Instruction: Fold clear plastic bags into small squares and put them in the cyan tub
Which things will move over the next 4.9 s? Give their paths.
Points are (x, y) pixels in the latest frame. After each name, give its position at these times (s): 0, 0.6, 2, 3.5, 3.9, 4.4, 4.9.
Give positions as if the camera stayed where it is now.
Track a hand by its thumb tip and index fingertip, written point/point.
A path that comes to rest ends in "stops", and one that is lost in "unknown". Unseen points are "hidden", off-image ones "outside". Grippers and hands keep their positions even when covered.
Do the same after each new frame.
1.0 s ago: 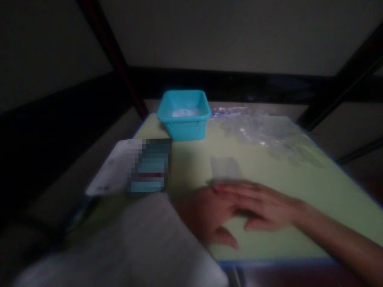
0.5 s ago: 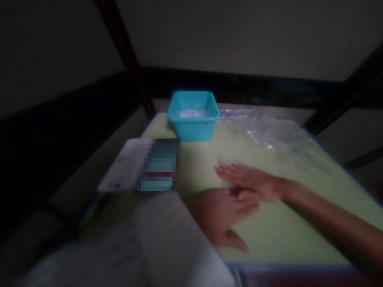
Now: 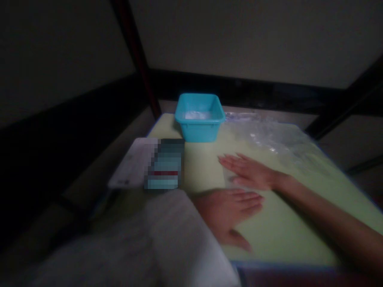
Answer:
clear plastic bag: (236, 183) (236, 185) (238, 183) (235, 166) (237, 185) (239, 182) (239, 179)
left hand: (256, 252)/(264, 208) (254, 255)/(262, 208) (261, 266)/(264, 207) (253, 255)/(264, 207) stops
right hand: (233, 182)/(220, 162) (231, 182)/(215, 164) (217, 172)/(205, 156) (232, 204)/(212, 180) (226, 187)/(211, 165) (223, 171)/(212, 155) (220, 164)/(214, 156)

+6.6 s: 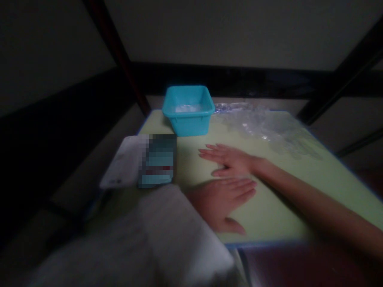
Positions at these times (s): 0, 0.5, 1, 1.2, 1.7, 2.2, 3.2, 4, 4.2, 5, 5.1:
clear plastic bag: (232, 176) (233, 170) (233, 170) (233, 169) (233, 167) (230, 171) (237, 173) (234, 173) stops
right hand: (214, 178)/(200, 156) (212, 160)/(202, 143) (212, 153)/(203, 140) (212, 148)/(205, 139) (235, 146)/(225, 148) (238, 163)/(229, 167) (254, 193)/(257, 199) (250, 193)/(259, 200) (252, 193)/(261, 200) (250, 194)/(245, 191) (250, 192)/(247, 192)

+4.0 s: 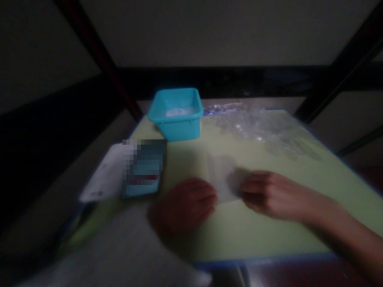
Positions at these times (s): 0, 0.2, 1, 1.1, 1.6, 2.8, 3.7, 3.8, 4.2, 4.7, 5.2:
left hand: (217, 207)/(216, 204) (220, 210)/(217, 204) (217, 202)/(218, 204) (216, 203)/(219, 204) (214, 192)/(217, 193) (212, 177)/(209, 171) (209, 176)/(206, 169) (209, 176)/(207, 170) (209, 177)/(207, 170) (207, 175)/(207, 173) (228, 219)/(225, 181)
right hand: (244, 201)/(254, 208) (246, 200)/(255, 209) (244, 202)/(239, 198) (244, 200)/(241, 200) (243, 185)/(247, 190) (241, 166)/(240, 163) (223, 162)/(227, 166) (224, 162)/(228, 165) (226, 162)/(228, 165) (227, 159)/(227, 164) (225, 186)/(216, 160)

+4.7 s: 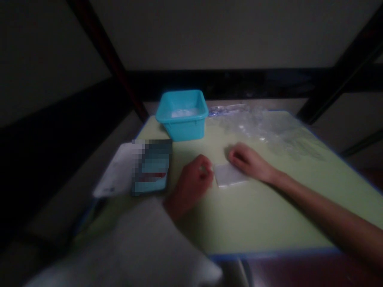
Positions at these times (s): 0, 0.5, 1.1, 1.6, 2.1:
left hand: (212, 174)/(212, 172) (233, 216)/(229, 180) (231, 221)/(226, 177) (230, 220)/(229, 176) (229, 223)/(233, 182)
right hand: (231, 159)/(231, 163) (230, 185)/(221, 159) (231, 188)/(222, 163) (230, 194)/(223, 162) (231, 199)/(222, 166)

